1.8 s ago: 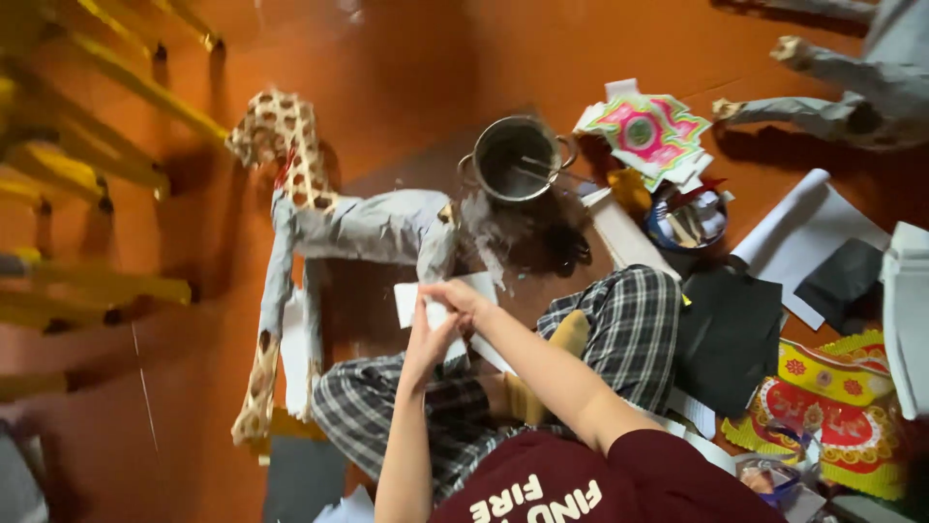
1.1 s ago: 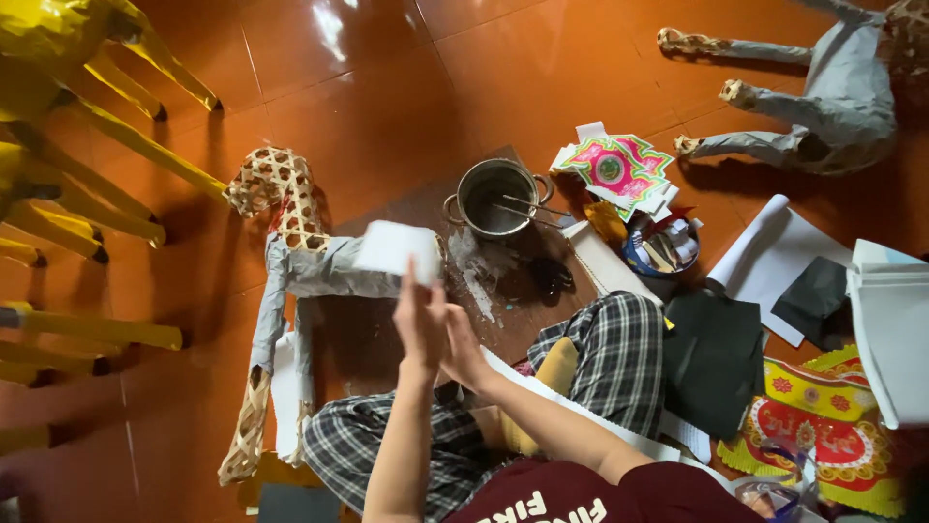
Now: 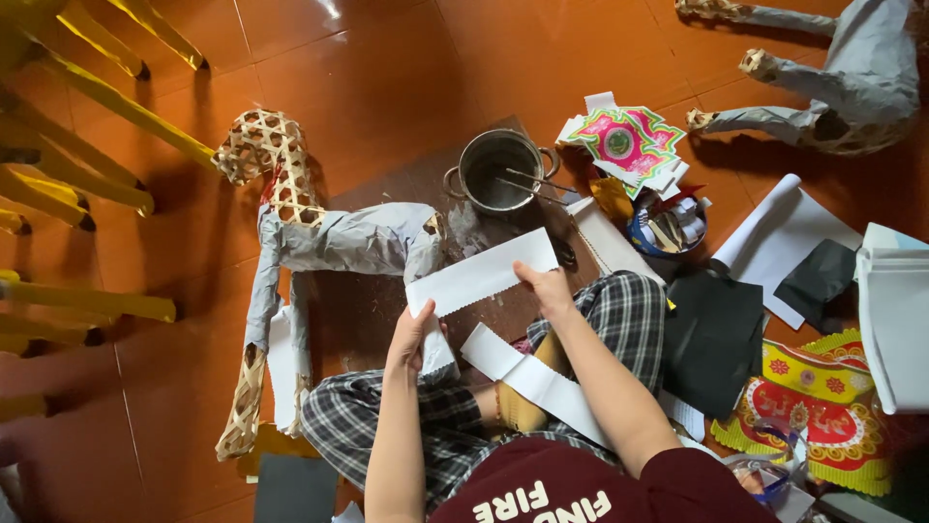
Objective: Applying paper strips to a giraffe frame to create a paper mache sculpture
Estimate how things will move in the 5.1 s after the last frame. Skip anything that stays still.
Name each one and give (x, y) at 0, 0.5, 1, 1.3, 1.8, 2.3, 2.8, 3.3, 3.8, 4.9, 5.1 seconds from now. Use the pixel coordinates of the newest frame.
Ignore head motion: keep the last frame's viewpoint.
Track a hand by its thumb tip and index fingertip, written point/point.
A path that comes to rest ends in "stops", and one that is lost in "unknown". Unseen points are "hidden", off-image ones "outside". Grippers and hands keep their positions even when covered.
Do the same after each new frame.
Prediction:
white paper strip: (482, 275) (461, 281) (426, 287) (424, 297) (422, 297) (392, 274) (423, 246) (415, 265) (421, 264) (489, 200) (489, 200)
left hand: (433, 302)/(427, 300) (455, 312)/(427, 301) (451, 305)/(411, 285) (451, 308)/(412, 290) (448, 307)/(410, 282) (450, 300)/(398, 268) (443, 308)/(446, 277) (449, 323)/(399, 297) (453, 323)/(412, 299) (373, 365)/(357, 353) (381, 375)/(372, 362)
right hand: (509, 267)/(523, 259) (534, 252)/(537, 251) (436, 288)/(452, 299) (432, 279)/(451, 293) (411, 265)/(419, 288) (424, 244)/(406, 261) (450, 258)/(444, 260) (444, 246)/(443, 251) (442, 248)/(442, 243) (486, 215)/(483, 218) (490, 215)/(485, 210)

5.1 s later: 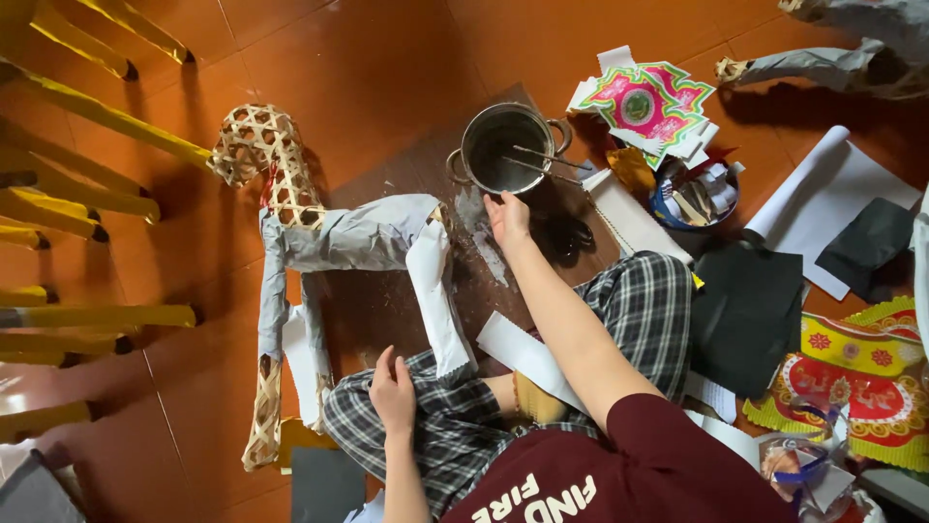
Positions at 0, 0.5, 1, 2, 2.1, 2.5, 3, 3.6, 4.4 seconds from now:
bamboo giraffe frame partly covered in grey paper: (351, 240) (351, 240) (357, 235) (375, 194) (375, 190) (390, 181) stops
metal glue pot with sticks: (507, 148) (521, 116) (533, 124) stops
black paper sheet: (745, 317) (745, 317) (745, 317) (745, 317) (745, 317) (756, 310) (755, 295) (482, 348) (416, 392)
left hand: (399, 361)/(390, 349) (411, 355)/(405, 342) (245, 430)/(230, 427) (341, 392)/(351, 384) (363, 392)/(365, 384) (481, 363)/(481, 355) (485, 356)/(484, 349) (439, 358)/(451, 351) (370, 414)/(387, 396)
right hand: (503, 191)/(498, 186) (526, 163)/(529, 158) (450, 348)/(436, 329) (635, 248)/(637, 242) (686, 256)/(686, 259) (711, 309)/(729, 289) (766, 282)/(776, 283) (468, 372)/(462, 355) (448, 358)/(432, 336)

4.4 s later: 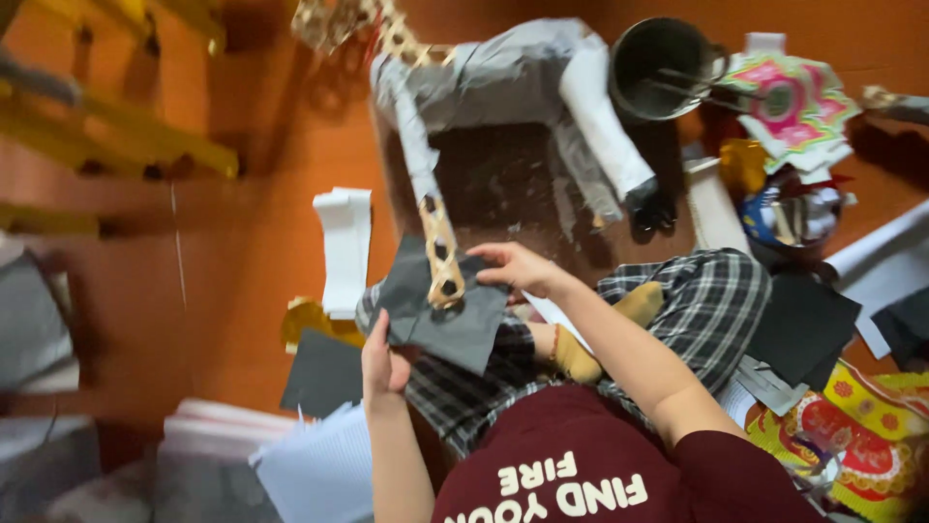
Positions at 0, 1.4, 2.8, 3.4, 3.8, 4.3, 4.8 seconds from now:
bamboo giraffe frame partly covered in grey paper: (479, 84) (460, 95) (474, 107) (478, 107) (475, 104) (477, 102) (480, 72)
black paper sheet: (438, 305) (421, 282) (451, 280) (454, 275) (449, 274) stops
left hand: (380, 314)/(400, 303) (414, 267)/(401, 277) (461, 253)/(435, 231) (459, 252)/(443, 236) (451, 252)/(436, 236) (460, 261)/(434, 233) (450, 246)/(441, 225)
right hand: (477, 284)/(466, 259) (433, 265)/(443, 266) (501, 289)/(501, 275) (458, 269)/(466, 272) (462, 278)/(466, 257) (455, 267)/(459, 255) (451, 252)/(441, 240)

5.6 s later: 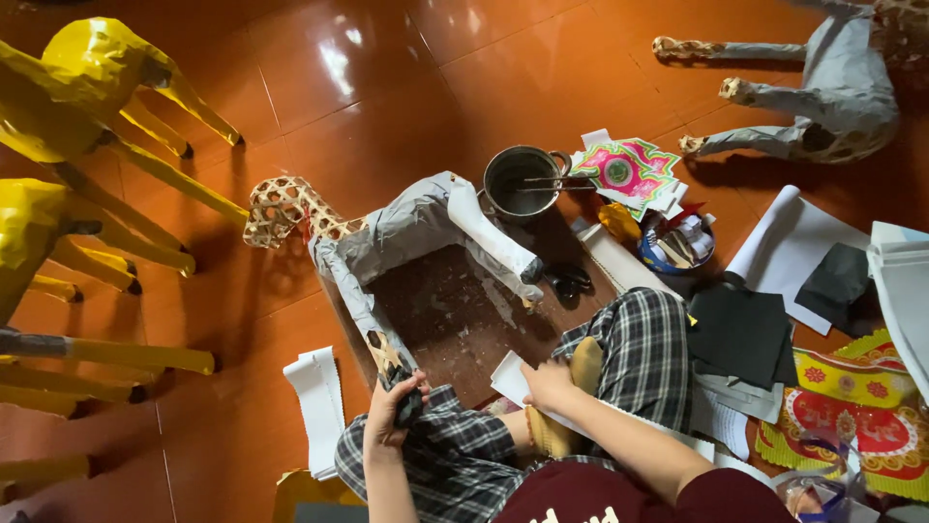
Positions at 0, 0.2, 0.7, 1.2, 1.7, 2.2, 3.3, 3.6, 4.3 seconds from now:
black paper sheet: (404, 397) (408, 399) (404, 399) (405, 405) (408, 404) (409, 404) (412, 404) (410, 410) (410, 415)
long white paper strip: (581, 418) (580, 419) (572, 411) (552, 388) (571, 391) (565, 385) (573, 341) (580, 255) (668, 286)
stack of long white paper strips: (610, 420) (610, 422) (601, 420) (581, 420) (578, 415) (577, 414) (578, 399) stops
left hand: (413, 383)/(406, 359) (412, 383)/(405, 361) (412, 386)/(408, 368) (413, 389)/(399, 375) (418, 387)/(405, 378) (418, 386)/(405, 377) (422, 387)/(405, 381) (422, 391)/(405, 385) (414, 395)/(406, 372)
right hand: (529, 399)/(526, 368) (528, 396)/(524, 367) (533, 388)/(523, 354) (532, 363)/(528, 347) (533, 359)/(529, 343) (540, 363)/(525, 338) (541, 306)/(541, 305) (547, 203)/(547, 200) (486, 216)/(493, 199)

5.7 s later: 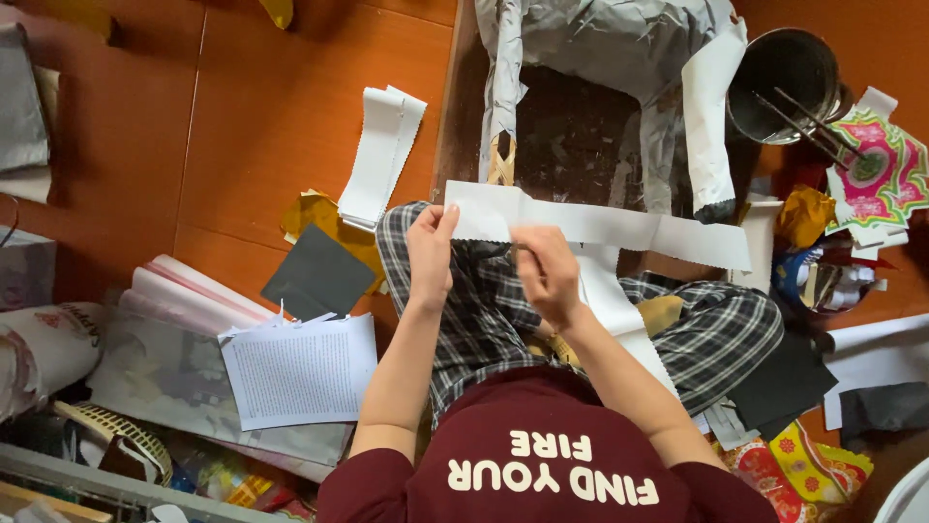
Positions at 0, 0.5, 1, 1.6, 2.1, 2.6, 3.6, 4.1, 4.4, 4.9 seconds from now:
bamboo giraffe frame partly covered in grey paper: (595, 36) (595, 36) (595, 36) (606, 55) (607, 51) (603, 49) (596, 48) (600, 45) (594, 44) (589, 39)
long white paper strip: (588, 224) (580, 220) (591, 229) (599, 230) (609, 240) (493, 219) (554, 195) (494, 194) (390, 71) (510, 172)
left hand: (457, 206)/(460, 216) (456, 204)/(456, 218) (478, 221)/(464, 192) (539, 239)/(505, 199) (528, 228)/(497, 190) (475, 200)/(421, 160) (521, 214)/(488, 188) (511, 210)/(468, 164) (501, 92)/(480, 37) (509, 186)/(480, 140)
right hand: (511, 255)/(497, 240) (540, 227)/(550, 239) (544, 228)/(550, 224) (543, 231)/(545, 235) (508, 189)/(503, 192) (513, 183)/(490, 182) (520, 206)/(518, 227) (484, 176)/(481, 177) (476, 195)/(506, 157) (503, 179)/(512, 196)

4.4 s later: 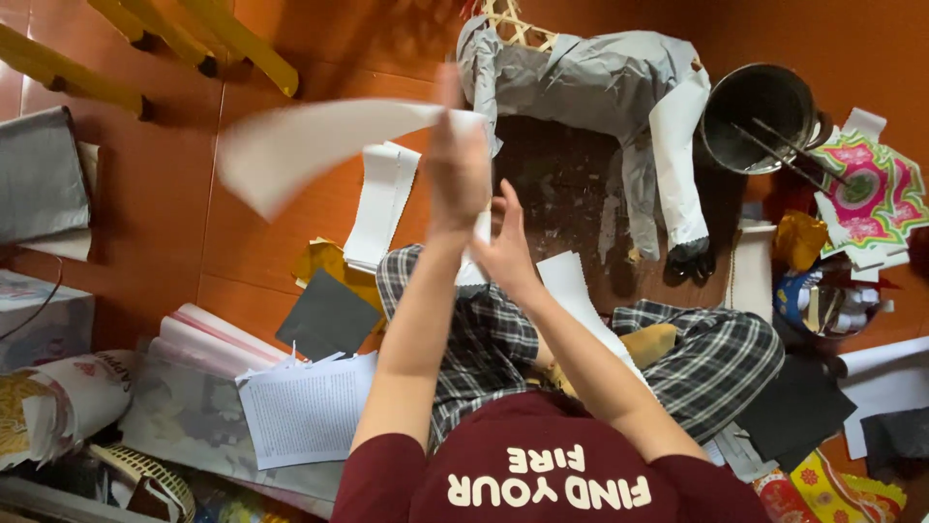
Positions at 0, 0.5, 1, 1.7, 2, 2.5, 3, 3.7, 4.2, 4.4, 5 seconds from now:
bamboo giraffe frame partly covered in grey paper: (572, 84) (567, 80) (569, 84) (566, 77) (588, 76) (589, 71) (604, 69) (584, 73) (601, 82) (606, 82) (582, 76)
long white paper strip: (385, 123) (505, 204) (488, 226) (484, 125) (528, 163) (489, 250) (497, 196) (510, 166) (497, 199) (500, 201) (481, 233)
left hand: (482, 137)/(456, 93) (500, 219)/(471, 178) (496, 229)/(470, 194) (515, 135)/(516, 86) (528, 192)/(502, 138) (535, 205)/(502, 167) (514, 172)/(463, 120) (519, 155)/(490, 124) (532, 200)/(495, 142) (516, 159)/(468, 103) (501, 139)/(506, 107)
right hand: (469, 230)/(496, 192) (497, 211)/(507, 227) (473, 194)/(474, 200) (459, 215)/(496, 178) (515, 184)/(521, 204) (490, 170)/(490, 166) (502, 142)/(497, 137) (518, 145)/(514, 160) (485, 127)/(485, 132) (490, 116)/(481, 122) (785, 162)/(777, 164)

